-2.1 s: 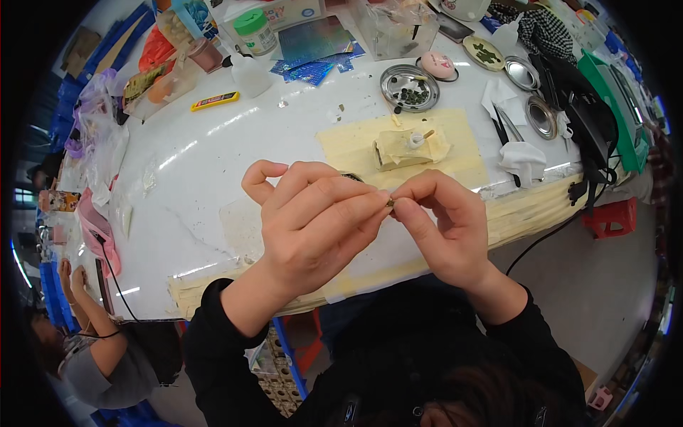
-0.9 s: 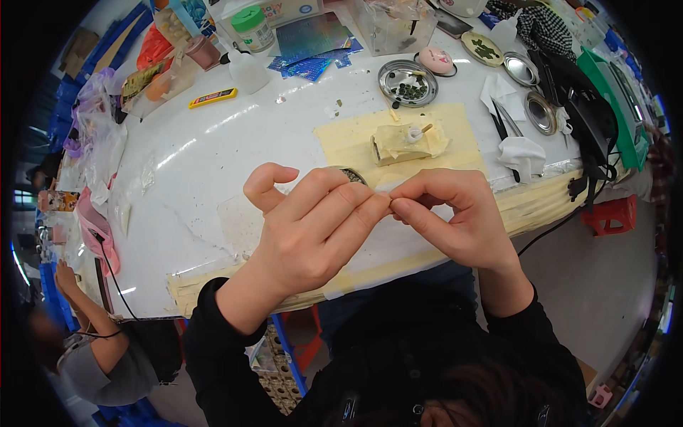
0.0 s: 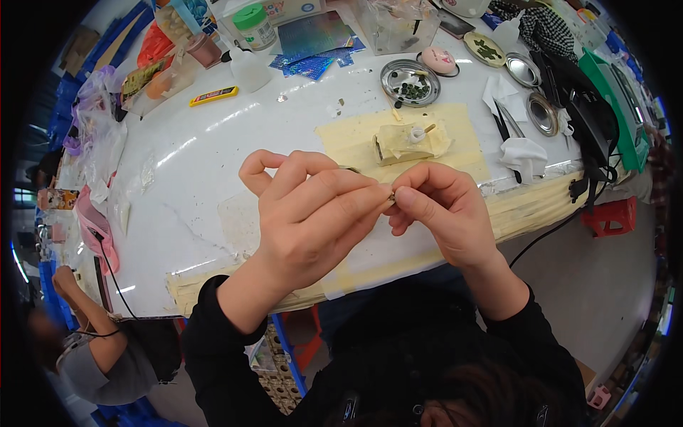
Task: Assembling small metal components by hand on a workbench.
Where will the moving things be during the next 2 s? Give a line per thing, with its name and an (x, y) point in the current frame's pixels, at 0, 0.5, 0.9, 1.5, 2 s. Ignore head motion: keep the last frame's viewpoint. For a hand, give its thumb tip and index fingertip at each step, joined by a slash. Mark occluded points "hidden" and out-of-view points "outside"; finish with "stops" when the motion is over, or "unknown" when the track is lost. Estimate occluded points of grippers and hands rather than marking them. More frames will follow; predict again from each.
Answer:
small metal component: (392, 196) (391, 197) (391, 193) (387, 190) (375, 182)
left hand: (369, 204)/(375, 192) (368, 203)/(376, 194) (368, 209)/(379, 197) (365, 198)/(373, 189) (355, 187)/(365, 180)
right hand: (402, 193)/(390, 191) (394, 196)/(395, 185) (397, 198)/(393, 198) (396, 194)/(392, 189) (463, 316)/(456, 312)

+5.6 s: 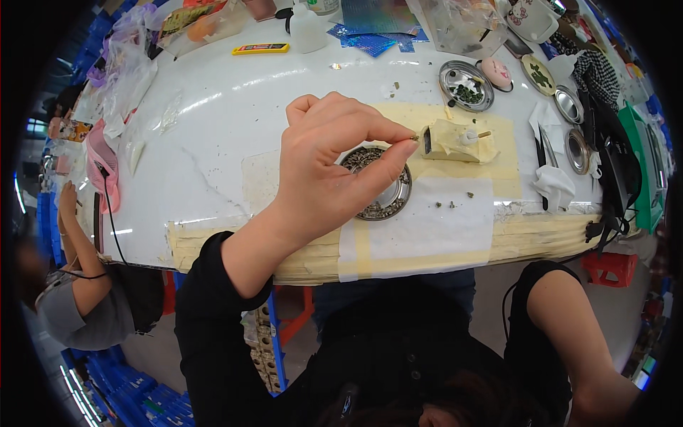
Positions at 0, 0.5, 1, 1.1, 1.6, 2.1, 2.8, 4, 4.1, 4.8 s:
small metal component: (415, 138) (404, 143) (436, 165) (435, 182) (441, 193) (438, 185) (443, 200) (459, 183) (465, 189) (462, 211)
left hand: (395, 149)/(399, 141) (391, 154)/(396, 146) (406, 169)/(420, 160) (405, 182)/(422, 172) (406, 197)/(430, 185) (406, 190)/(421, 179) (414, 204)/(434, 192) (395, 180)/(401, 171) (374, 181)/(377, 177) (371, 200)/(370, 196)

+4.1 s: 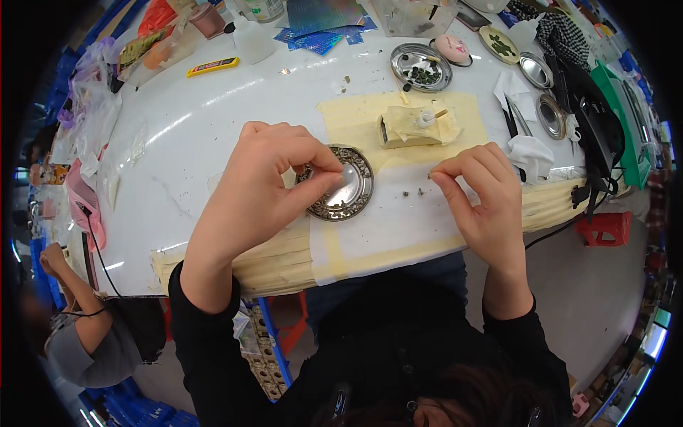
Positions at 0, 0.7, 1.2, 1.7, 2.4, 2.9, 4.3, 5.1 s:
small metal component: (430, 175) (431, 198) stops
small metal component: hidden hidden (383, 181) (389, 176) (387, 184) (394, 191) (380, 177) (377, 178)
left hand: (334, 181)/(335, 177) (336, 201)/(333, 197) (376, 183)/(376, 182) (377, 183)/(385, 177) (368, 182)/(378, 169) (373, 194)/(382, 180) (363, 181)/(368, 168) (363, 180)/(367, 171)
right hand: (440, 177)/(447, 175) (466, 171)/(468, 169) (395, 186)/(394, 173) (394, 181)/(398, 170) (388, 194)/(396, 178) (396, 191)/(394, 191) (398, 207)/(390, 175) (394, 208)/(384, 175)

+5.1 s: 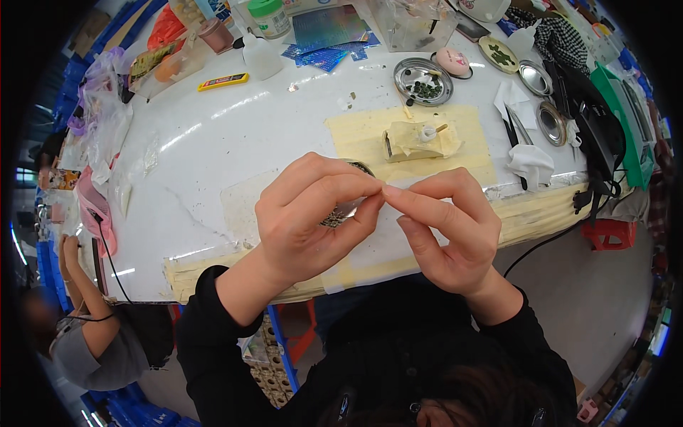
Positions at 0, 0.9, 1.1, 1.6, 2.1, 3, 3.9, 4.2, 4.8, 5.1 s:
small metal component: (382, 191) (386, 194) (392, 202) (394, 201) (390, 191) stops
needle applicator with tan handle: (441, 127) (441, 127) (441, 127) (441, 127) (441, 127) (448, 177) (444, 177) (442, 178) (444, 178) (488, 131)
left hand: (369, 193)/(373, 184) (367, 199)/(374, 184) (373, 202)/(383, 193) (375, 206)/(384, 195) (373, 196)/(378, 186) stops
right hand: (399, 218)/(388, 188) (441, 172)/(453, 155) (401, 203)/(420, 189) (401, 203)/(407, 203) (460, 132)/(466, 126) (447, 175)/(437, 161) unknown

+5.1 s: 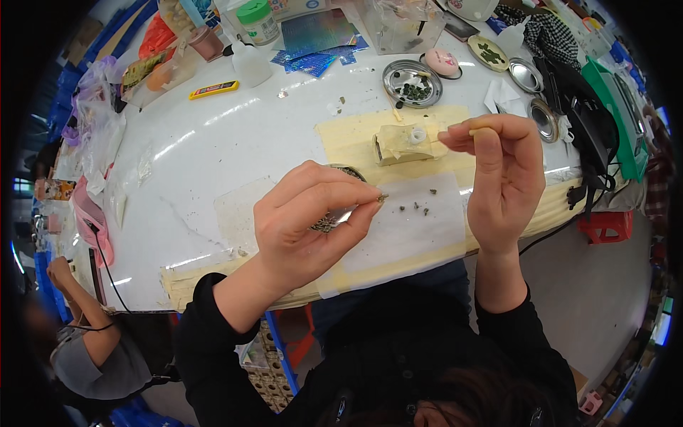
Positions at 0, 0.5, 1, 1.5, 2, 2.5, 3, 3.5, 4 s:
needle applicator with tan handle: (477, 131) (430, 131) stops
right hand: (469, 133)/(465, 131) (405, 186)/(410, 165) (386, 204)/(393, 196) (387, 201)/(394, 195) (381, 206)/(390, 198) (387, 204)/(392, 193) (383, 208)/(389, 199) (384, 206)/(392, 201) (384, 202)/(389, 197)

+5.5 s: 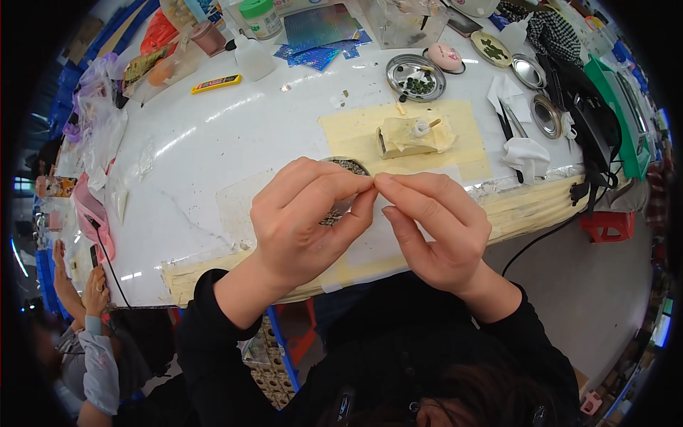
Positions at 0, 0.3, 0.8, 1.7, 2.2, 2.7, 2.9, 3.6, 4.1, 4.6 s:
small metal component: (375, 184) (378, 185) (377, 185) (375, 189) (380, 197) stops
needle applicator with tan handle: (434, 123) (434, 123) (434, 123) (438, 120) (441, 167) (437, 171) (437, 171) (437, 173) (440, 175) (433, 187)
left hand: (363, 190)/(363, 183) (364, 190)/(363, 183) (363, 189)/(362, 182) (356, 192)/(366, 178) (368, 200)/(377, 187) unknown
right hand: (389, 204)/(384, 178) (389, 202)/(386, 174) (389, 202)/(385, 177) (448, 125)/(453, 120) (456, 163)/(434, 155) (445, 165)/(432, 159) (446, 165)/(433, 160) (444, 170)/(432, 162) (447, 172)/(436, 161) (433, 182)/(429, 170)

